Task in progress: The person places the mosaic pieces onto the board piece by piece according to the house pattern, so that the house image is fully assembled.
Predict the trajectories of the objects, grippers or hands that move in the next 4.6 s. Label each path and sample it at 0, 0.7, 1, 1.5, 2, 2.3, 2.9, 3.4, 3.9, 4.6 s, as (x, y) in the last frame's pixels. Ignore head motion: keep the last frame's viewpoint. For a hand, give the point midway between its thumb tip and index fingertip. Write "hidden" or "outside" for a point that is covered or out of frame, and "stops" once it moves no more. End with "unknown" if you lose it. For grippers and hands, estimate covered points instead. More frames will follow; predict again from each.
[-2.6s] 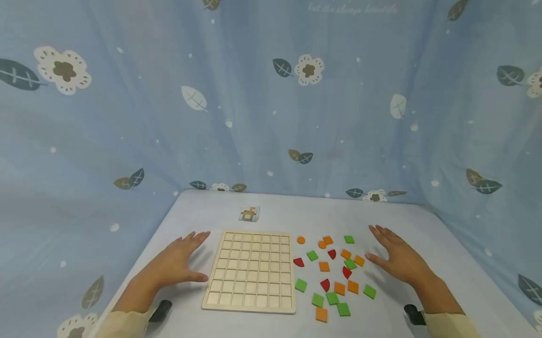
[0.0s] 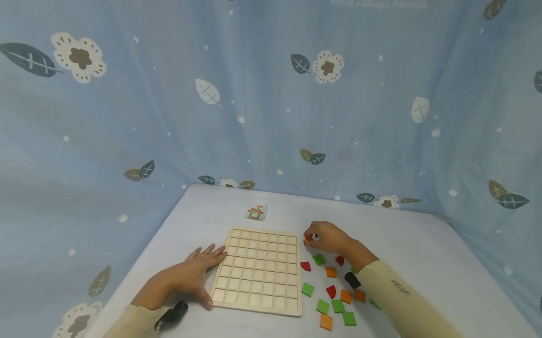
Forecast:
orange round piece: (309, 238) (286, 234) (279, 235) (274, 236) stops
right hand: (304, 244) (280, 240) (274, 240) (268, 240) (268, 240) (269, 240) (290, 242) (305, 246) stops

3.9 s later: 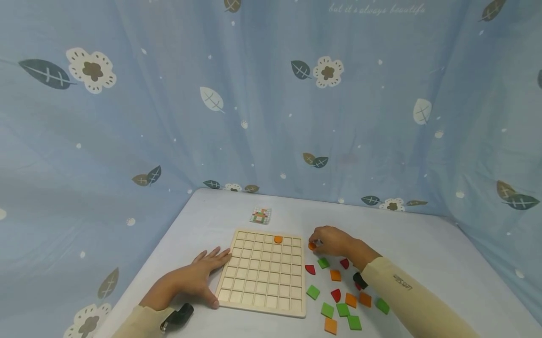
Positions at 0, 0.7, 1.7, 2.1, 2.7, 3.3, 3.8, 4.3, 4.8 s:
orange round piece: (312, 245) (311, 244) (305, 240) (297, 239) (286, 237) (277, 236) (270, 236) stops
right hand: (310, 252) (308, 250) (302, 246) (293, 245) (282, 243) (273, 241) (266, 242) stops

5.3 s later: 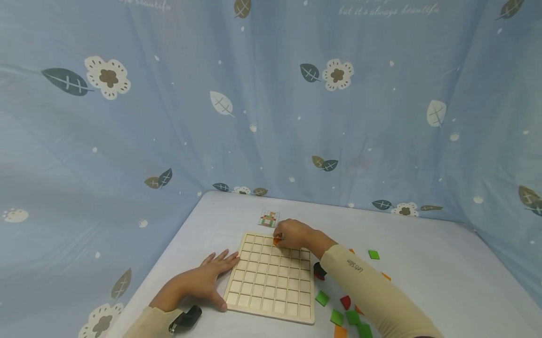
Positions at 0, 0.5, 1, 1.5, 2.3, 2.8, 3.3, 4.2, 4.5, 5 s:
orange square piece: hidden hidden hidden hidden (350, 254) (350, 253) (350, 252) (333, 248) (324, 249) (313, 251)
right hand: (273, 245) (283, 244) (300, 249) (318, 255) (346, 256) (349, 259) (349, 258) (332, 253) (321, 254) (309, 255)

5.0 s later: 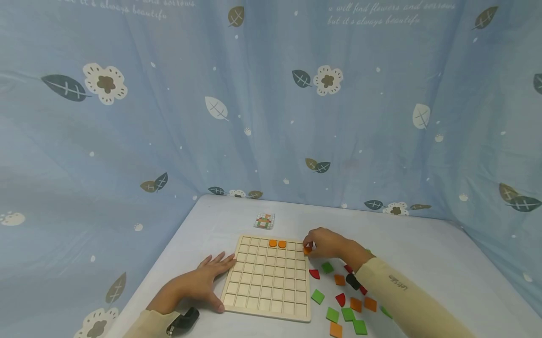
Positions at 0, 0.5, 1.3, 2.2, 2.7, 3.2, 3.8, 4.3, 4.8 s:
orange square piece: (307, 251) (300, 251) (285, 250) (273, 250) stops
right hand: (304, 255) (296, 255) (282, 253) (268, 254) (267, 256) (267, 256) (276, 254) (292, 257) (308, 270)

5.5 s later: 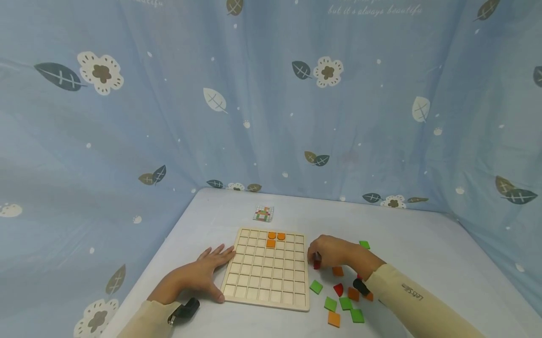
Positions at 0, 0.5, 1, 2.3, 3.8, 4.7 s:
red quarter-circle piece: (317, 265) (316, 259) (316, 257) (295, 249) (279, 250) (279, 250)
right hand: (314, 268) (314, 270) (313, 266) (292, 255) (274, 258) (273, 258)

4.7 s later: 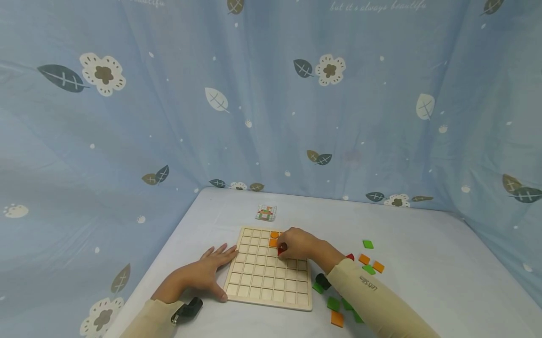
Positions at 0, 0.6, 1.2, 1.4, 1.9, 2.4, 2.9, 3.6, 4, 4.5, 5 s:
green square piece: (368, 244) (368, 244) (368, 244) (368, 244) (368, 244) (368, 244) (368, 244) (368, 244) (365, 243) (351, 240) (331, 239)
right hand: (276, 258) (280, 256) (307, 248) (317, 246) (340, 243) (363, 246) (368, 248) (370, 250) (366, 249) (350, 245) (331, 244)

